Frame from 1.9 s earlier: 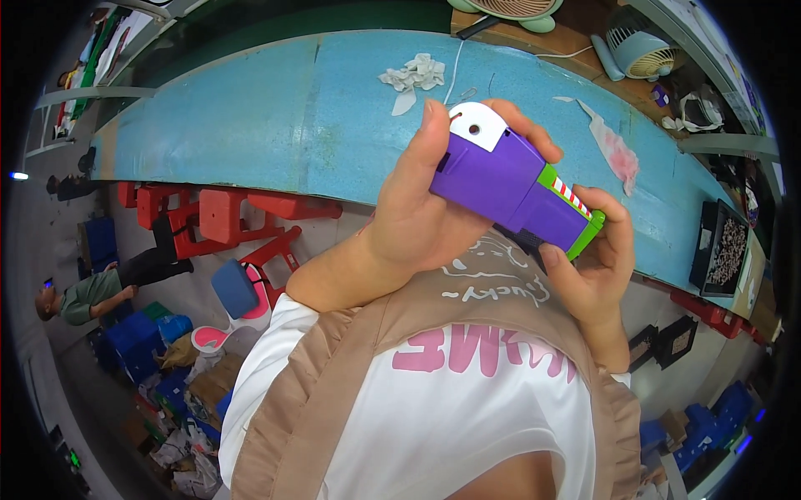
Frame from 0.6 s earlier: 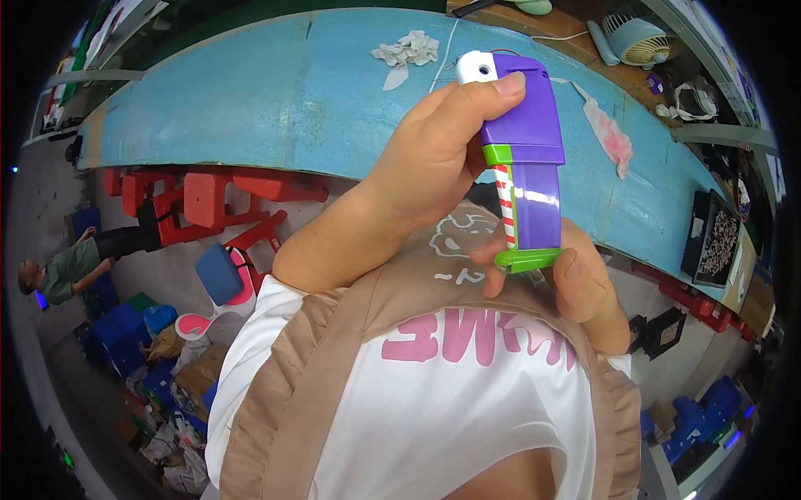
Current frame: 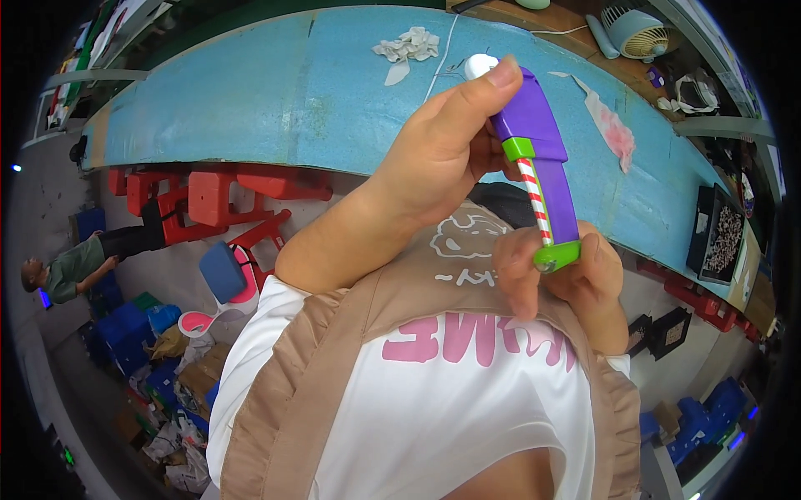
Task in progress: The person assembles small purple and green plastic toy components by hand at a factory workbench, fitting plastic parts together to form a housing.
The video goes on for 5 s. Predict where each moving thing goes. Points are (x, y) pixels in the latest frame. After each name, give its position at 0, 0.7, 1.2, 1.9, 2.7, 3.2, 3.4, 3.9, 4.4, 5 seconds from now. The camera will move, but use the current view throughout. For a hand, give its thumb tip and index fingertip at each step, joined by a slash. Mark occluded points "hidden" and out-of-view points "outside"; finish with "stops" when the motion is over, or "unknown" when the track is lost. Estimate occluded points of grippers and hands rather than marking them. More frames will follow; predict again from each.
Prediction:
purple and green toy wing: (532, 156) (543, 159) (553, 159) (557, 183) (545, 180) (533, 171) (534, 180) (537, 189) (539, 189) (556, 200)
left hand: (497, 56)/(535, 114) (494, 52)/(532, 119) (518, 91)/(538, 149) (531, 125)/(557, 168) (561, 106)/(572, 152) (551, 98)/(556, 144) (568, 133)/(557, 151) (564, 154)/(564, 152) (565, 147)/(565, 164) (582, 163)/(571, 186)
right hand: (600, 235)/(501, 264) (606, 213)/(546, 293) (624, 192)/(556, 267) (616, 226)/(531, 274) (535, 261)/(523, 283) (502, 273)/(488, 254) (498, 268)/(483, 252) (509, 265)/(498, 212) (512, 265)/(502, 234) (535, 215)/(515, 203)

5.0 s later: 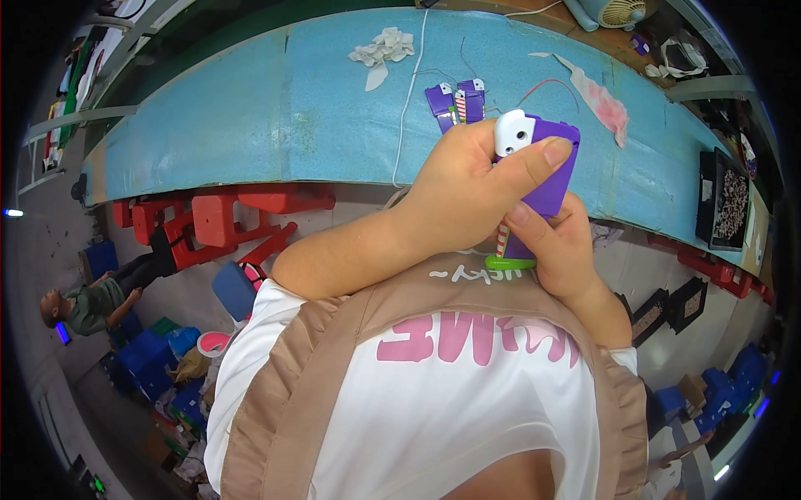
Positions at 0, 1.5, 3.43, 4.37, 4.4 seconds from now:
purple and green toy wing: (534, 190) (539, 157) (427, 129) (360, 132) (360, 132)
left hand: (557, 146)/(550, 173) (515, 114)/(526, 122) (415, 86)/(433, 94) (418, 116)/(400, 105) (423, 116)/(407, 107)
right hand: (514, 208)/(494, 198) (575, 176)/(612, 148) (538, 84)/(541, 66) (470, 140)/(491, 142) (470, 141)/(491, 143)

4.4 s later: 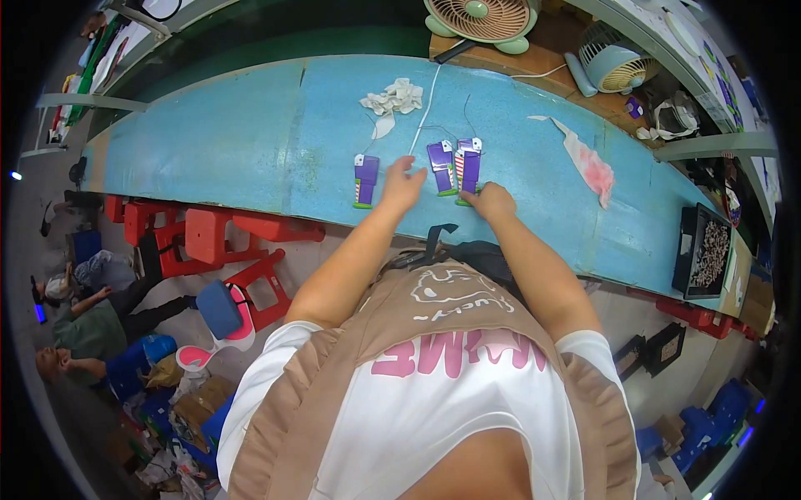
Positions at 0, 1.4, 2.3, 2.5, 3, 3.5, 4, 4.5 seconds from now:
purple toy wing with wide stripes: (461, 170) (500, 231) (495, 297) (490, 276) (476, 246) (486, 256) (476, 248) (485, 246)
left hand: (422, 170)/(408, 158) (510, 234)/(525, 186) (512, 346)/(544, 291) (512, 323)/(540, 277) (460, 173)/(509, 165) (470, 173)/(520, 176) (470, 178)/(506, 188) (473, 166)/(523, 183)
right hand: (463, 196)/(482, 199) (475, 303)/(523, 274) (486, 290)/(478, 266) (483, 290)/(482, 250) (474, 320)/(466, 306) (481, 337)/(475, 315) (496, 253)/(483, 265) (541, 240)/(508, 265)

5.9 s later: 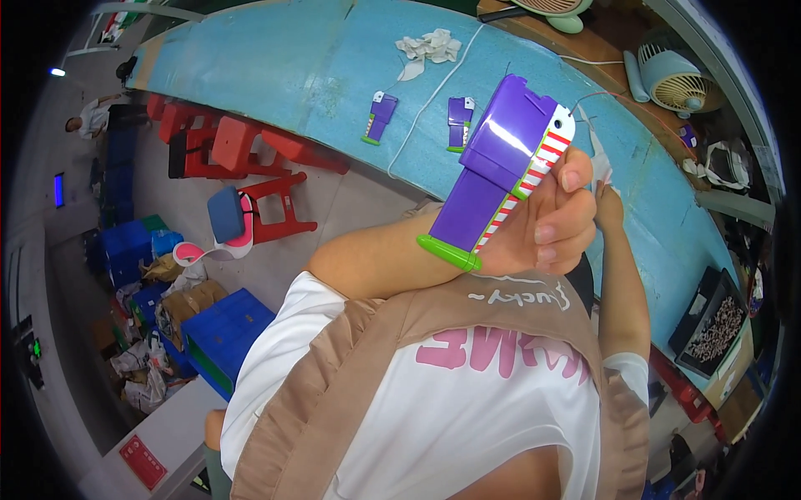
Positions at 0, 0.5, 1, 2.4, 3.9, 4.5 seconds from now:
purple toy wing with wide stripes: (501, 169) (541, 170) (527, 183) (564, 197) (577, 214) (583, 224)
left hand: (536, 150)/(570, 184) (579, 158)/(606, 206) (565, 166)/(594, 216) (584, 181)/(594, 223) (529, 81)/(635, 149) (555, 92)/(644, 166)
right hand: (598, 181)/(599, 195) (592, 199)/(590, 213) (598, 195)/(599, 202) (609, 206)/(612, 192) (553, 324)/(568, 297) (552, 333)/(568, 308)

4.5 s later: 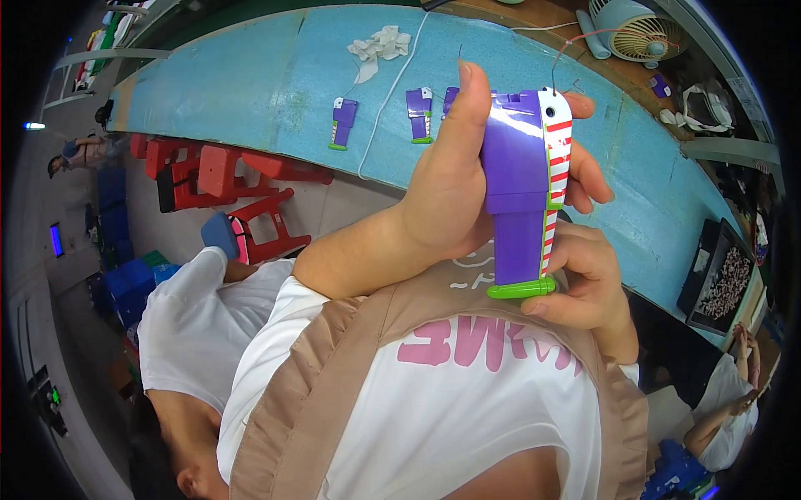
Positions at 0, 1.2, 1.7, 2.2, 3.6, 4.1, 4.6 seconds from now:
purple toy wing with wide stripes: (524, 189) (532, 185) (553, 208) (570, 261) (571, 288) (561, 288) (558, 265)
left hand: (449, 57)/(587, 111) (574, 159)/(582, 137) (587, 239)/(615, 190) (561, 269)/(619, 235) (580, 276)/(623, 253) (584, 282)/(613, 253) (349, 114)/(326, 107)
right hand: (521, 313)/(535, 283) (527, 280)/(537, 253) (541, 248)/(534, 197) (527, 270)/(519, 222) (532, 278)/(532, 238) (528, 266)/(519, 219) (540, 218)/(538, 178)

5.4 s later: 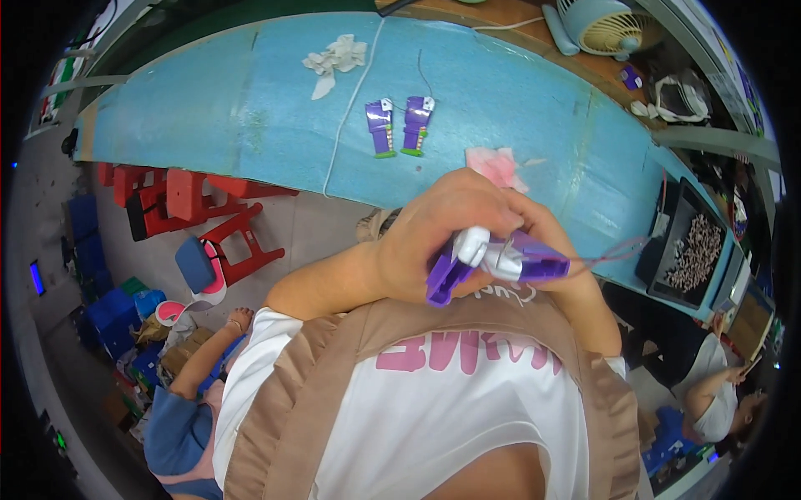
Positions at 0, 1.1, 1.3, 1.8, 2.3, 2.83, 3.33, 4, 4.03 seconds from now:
purple and green toy wing: (453, 265) (457, 304) (456, 314) (447, 309) (455, 299) (437, 167) (449, 178) (477, 205) (477, 205)
purple toy wing with wide stripes: (523, 259) (523, 285) (525, 290) (519, 286) (524, 269) (521, 276) (531, 280) (539, 330) (539, 331)
left hand: (496, 263)/(508, 216) (497, 293)/(511, 264) (496, 300)/(505, 277) (506, 291)/(503, 271) (503, 285)/(502, 247) (457, 183)/(426, 137) (502, 341)/(543, 240) (522, 343)/(555, 316) (521, 343)/(555, 318)
right hand: (483, 247)/(469, 200) (497, 261)/(486, 223) (496, 263)/(492, 228) (498, 264)/(495, 239) (497, 264)/(502, 228) (515, 269)/(524, 244) (514, 276)/(526, 253) (496, 310)/(497, 266) (495, 311)/(497, 266)

